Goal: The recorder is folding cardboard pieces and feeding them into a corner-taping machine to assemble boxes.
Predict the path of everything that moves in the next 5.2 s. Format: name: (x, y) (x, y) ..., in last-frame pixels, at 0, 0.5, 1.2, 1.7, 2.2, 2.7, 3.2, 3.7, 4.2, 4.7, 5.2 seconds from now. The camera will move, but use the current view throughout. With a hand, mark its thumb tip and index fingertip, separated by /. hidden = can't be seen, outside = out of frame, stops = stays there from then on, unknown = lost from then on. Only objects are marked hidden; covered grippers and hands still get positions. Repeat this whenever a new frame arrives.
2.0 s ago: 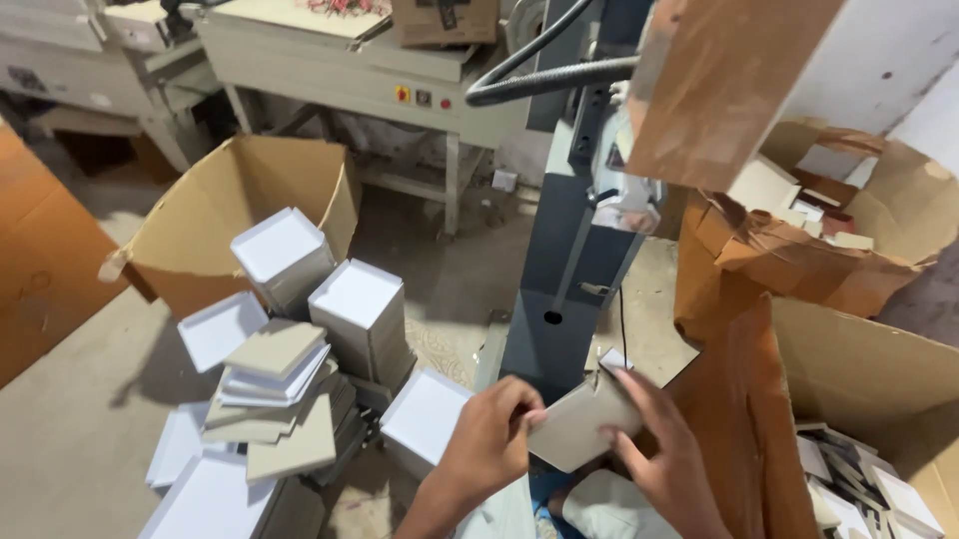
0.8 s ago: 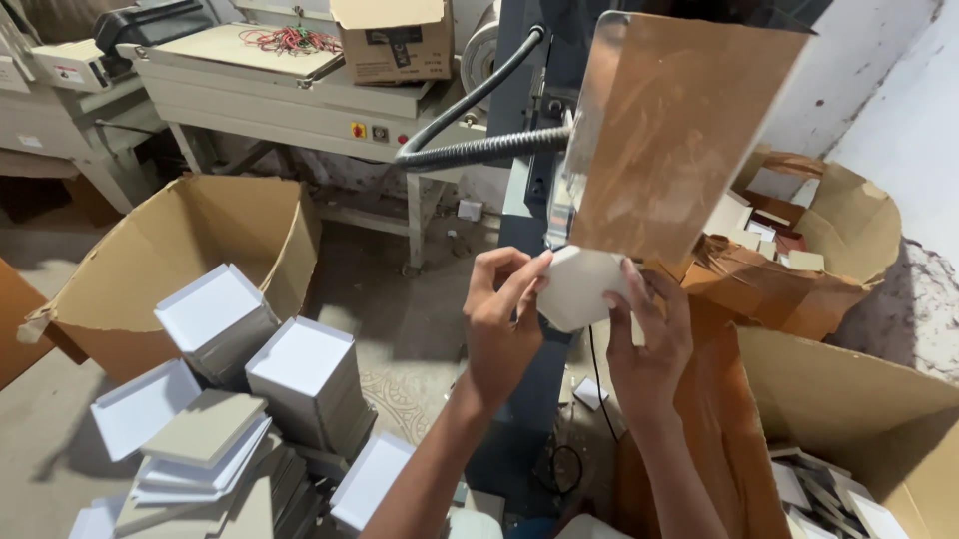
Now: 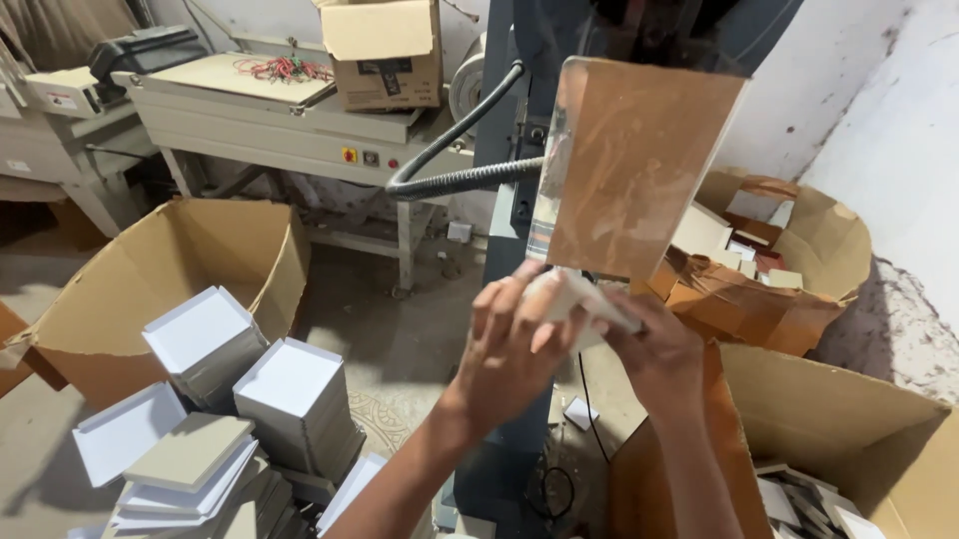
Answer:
grey cardboard box blank with white lining: (581, 304) (565, 300) (594, 304) (574, 297) (587, 310) (570, 301) (591, 371) outside hidden hidden hidden
grey cardboard box blank with white lining: (354, 494) (354, 494) (354, 494) (354, 494) (354, 494) (354, 494) (354, 494) (354, 494) (506, 523) (560, 284) (558, 284)
left hand: (541, 312)/(562, 290) (513, 296)/(533, 265) (550, 318)/(568, 297) (532, 280)/(545, 263) (567, 331)/(587, 316) (534, 284)/(539, 261) (519, 363)/(524, 343) (416, 528)/(407, 514) (444, 492)/(440, 497) (520, 271)/(534, 249) (522, 280)/(538, 258)
right hand: (602, 323)/(612, 288) (606, 306)/(611, 280) (617, 326)/(628, 298) (611, 307)/(614, 283) (616, 337)/(625, 309) (605, 307)/(615, 284) (654, 392)/(661, 371) outside/(840, 529) (582, 511)/(603, 454) (591, 304)/(611, 271) (596, 304)/(603, 277)

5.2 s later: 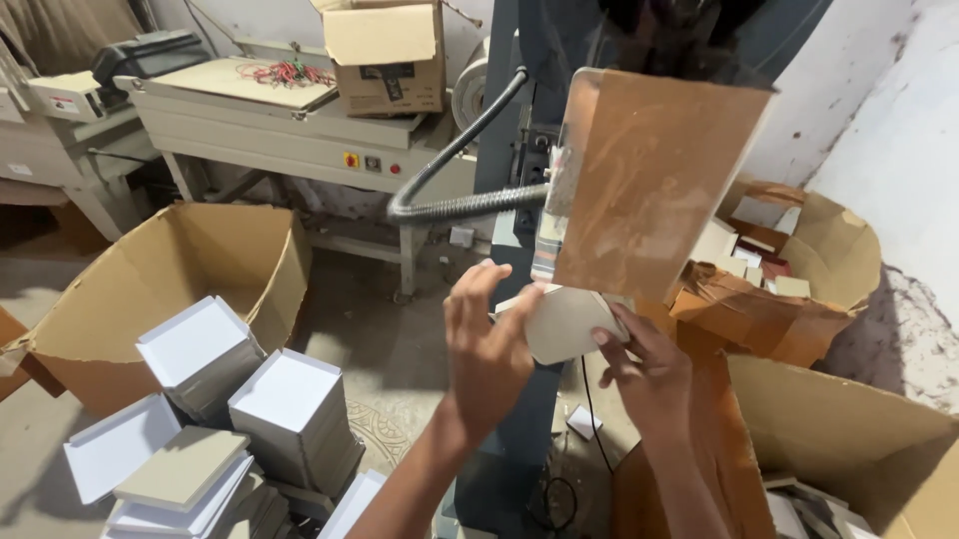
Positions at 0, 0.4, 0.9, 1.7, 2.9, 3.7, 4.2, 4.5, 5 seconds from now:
grey cardboard box blank with white lining: (568, 323) (567, 321) (572, 321) (566, 332) (558, 324) (837, 528) hidden hidden hidden
grey cardboard box blank with white lining: (352, 505) (352, 505) (352, 505) (352, 505) (352, 505) (352, 505) outside (574, 384) (574, 313)
left hand: (526, 315)/(544, 291) (527, 310)/(537, 284) (527, 321)/(544, 299) (525, 317)/(539, 299) (523, 298)/(523, 288) outside outside (521, 377)/(528, 360) (528, 298)/(551, 267)
right hand: (605, 336)/(613, 305) (602, 335)/(605, 302) (600, 335)/(611, 302) (600, 327)/(608, 299) (600, 314)/(657, 292) outside outside/(679, 529) (614, 412)/(634, 366) (610, 323)/(620, 291)

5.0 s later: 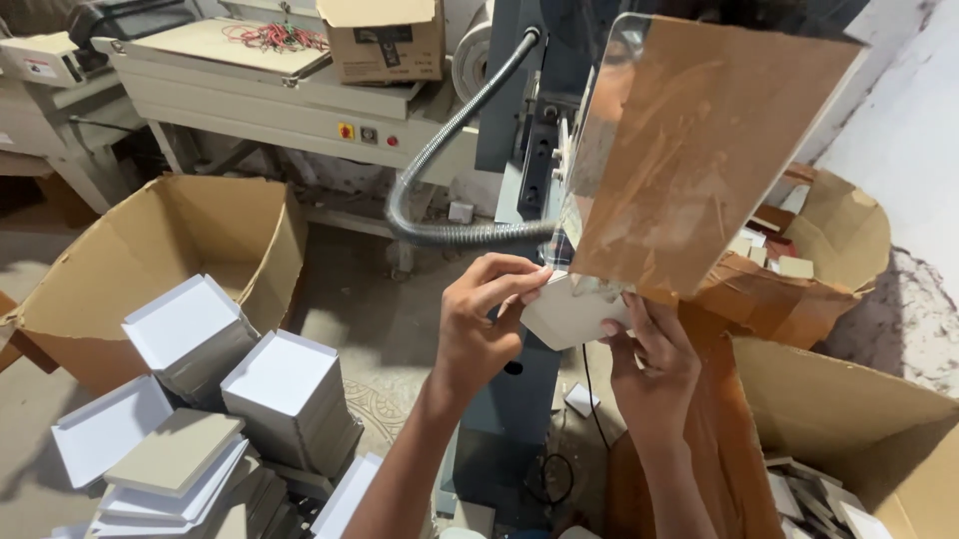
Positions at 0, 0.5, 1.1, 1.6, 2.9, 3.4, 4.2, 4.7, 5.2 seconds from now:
grey cardboard box blank with white lining: (572, 310) (570, 306) (580, 305) (563, 318) (581, 300) (578, 309) (578, 307) (595, 343) (806, 528)
left hand: (523, 297)/(548, 266) (525, 293)/(541, 271) (543, 314)/(562, 301) (516, 305)/(528, 286) (534, 276)/(542, 265) (536, 287)/(544, 267) (528, 291)/(537, 271) (549, 319)/(549, 306) outside/(488, 521)
right hand: (610, 322)/(622, 290) (613, 313)/(643, 271) (603, 328)/(612, 294) (604, 320)/(613, 290) (632, 313)/(640, 288) (627, 312)/(629, 289) (633, 320)/(663, 284) (657, 349)/(655, 326) outside

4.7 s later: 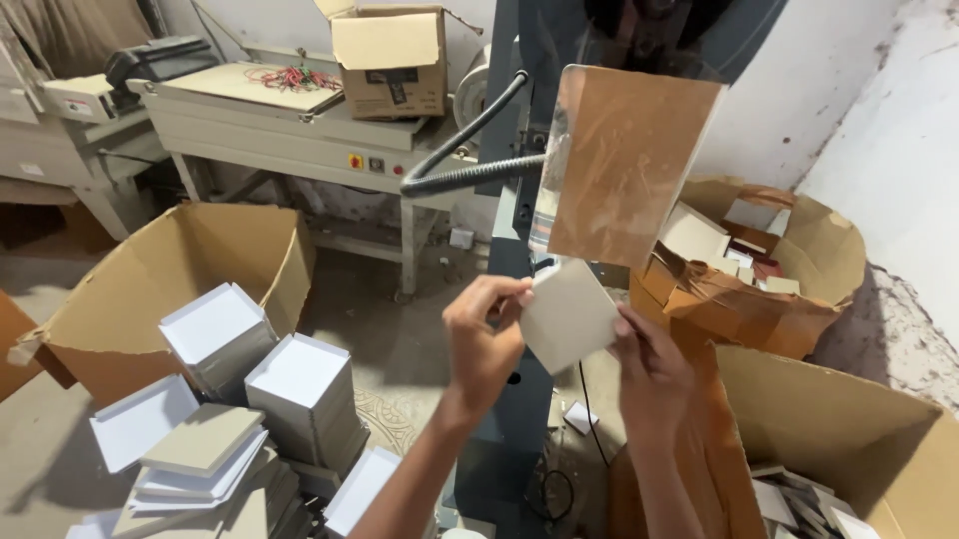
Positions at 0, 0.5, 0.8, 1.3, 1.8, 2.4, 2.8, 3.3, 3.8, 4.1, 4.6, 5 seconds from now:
grey cardboard box blank with white lining: (568, 316) (760, 481) hidden hidden hidden hidden hidden hidden hidden hidden hidden hidden
grey cardboard box blank with white lining: (360, 490) (360, 490) (360, 490) (360, 490) (381, 479) (552, 363) (552, 299) (566, 293) (547, 301) (570, 293) (547, 298) (574, 287)
left hand: (528, 295)/(528, 283) (493, 500)/(477, 477) outside (397, 533)/(394, 529) (406, 520)/(399, 517) (509, 357)/(503, 339) (512, 278)/(527, 252) (522, 291)/(547, 273) (502, 284)/(521, 257) (520, 285)/(538, 267) (496, 287)/(513, 258) (535, 293)/(554, 286)
right hand: (624, 325)/(623, 307) outside/(840, 538) outside outside/(614, 507) (556, 517)/(557, 485) (584, 389)/(597, 347) (587, 300)/(590, 274) (586, 312)/(595, 281) (588, 305)/(587, 277) (591, 310)/(599, 285) (584, 300)/(588, 274) (593, 305)/(608, 268)

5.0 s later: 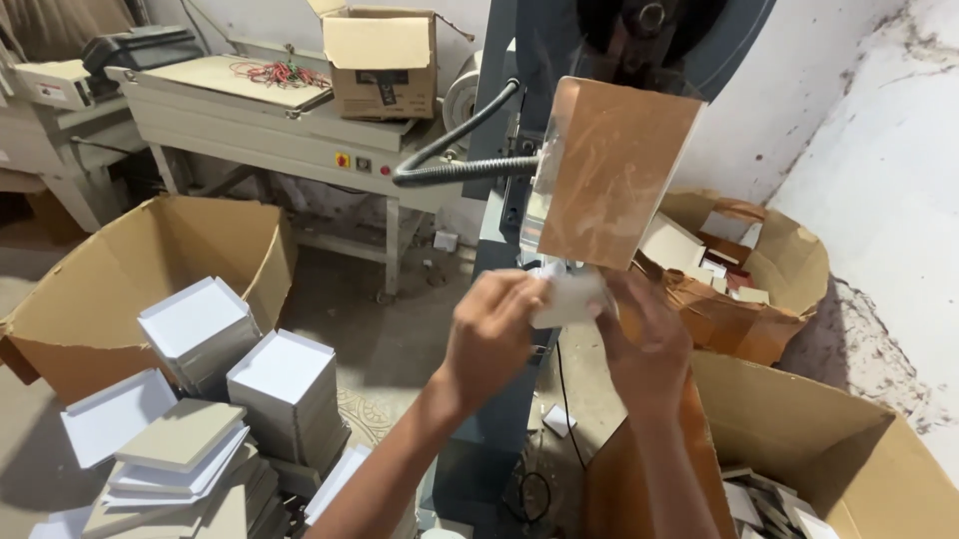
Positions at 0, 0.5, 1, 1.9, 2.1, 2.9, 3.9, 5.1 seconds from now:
grey cardboard box blank with white lining: (568, 296) (547, 293) (716, 444) hidden hidden hidden hidden hidden
grey cardboard box blank with white lining: (337, 482) (337, 482) (337, 482) (539, 339) (553, 289) (549, 294) (547, 291) (545, 287)
left hand: (533, 299)/(552, 292) (512, 277)/(521, 262) (440, 482)/(421, 463) (501, 322)/(499, 307) (511, 268)/(519, 249) (516, 278)/(530, 259) (509, 274)/(519, 258) (507, 277)/(510, 266)
right hand: (588, 313)/(601, 277) (577, 306)/(587, 279) (781, 509)/(767, 492) (576, 352)/(584, 321) (583, 289)/(591, 265) (582, 290)/(591, 263) (583, 295)/(584, 272) (585, 304)/(598, 283)

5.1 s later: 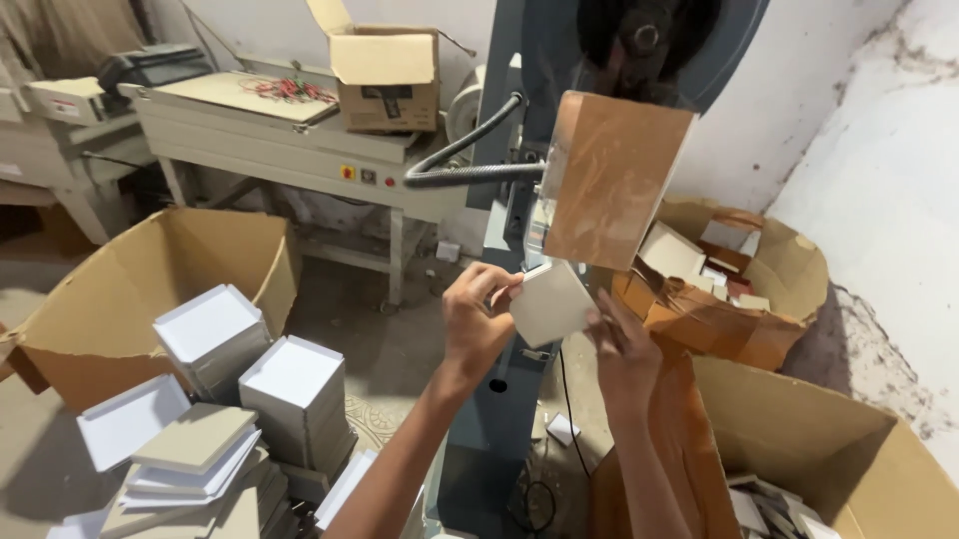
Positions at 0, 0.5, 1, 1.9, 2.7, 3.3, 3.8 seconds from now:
grey cardboard box blank with white lining: (550, 302) (788, 497) hidden hidden hidden hidden hidden
grey cardboard box blank with white lining: (345, 487) (345, 487) (385, 505) (564, 289) (559, 296) (575, 297) (569, 301)
left hand: (514, 292)/(517, 282) (409, 529)/(395, 525) outside/(408, 535) (524, 292)/(546, 264) (522, 293)/(532, 274) (533, 297)/(546, 282) (524, 297)/(538, 273)
right hand: (590, 320)/(602, 299) (830, 535)/(823, 525) outside (593, 305)/(596, 285) (588, 311)/(589, 284) (593, 309)/(610, 281) (581, 311)/(597, 284)

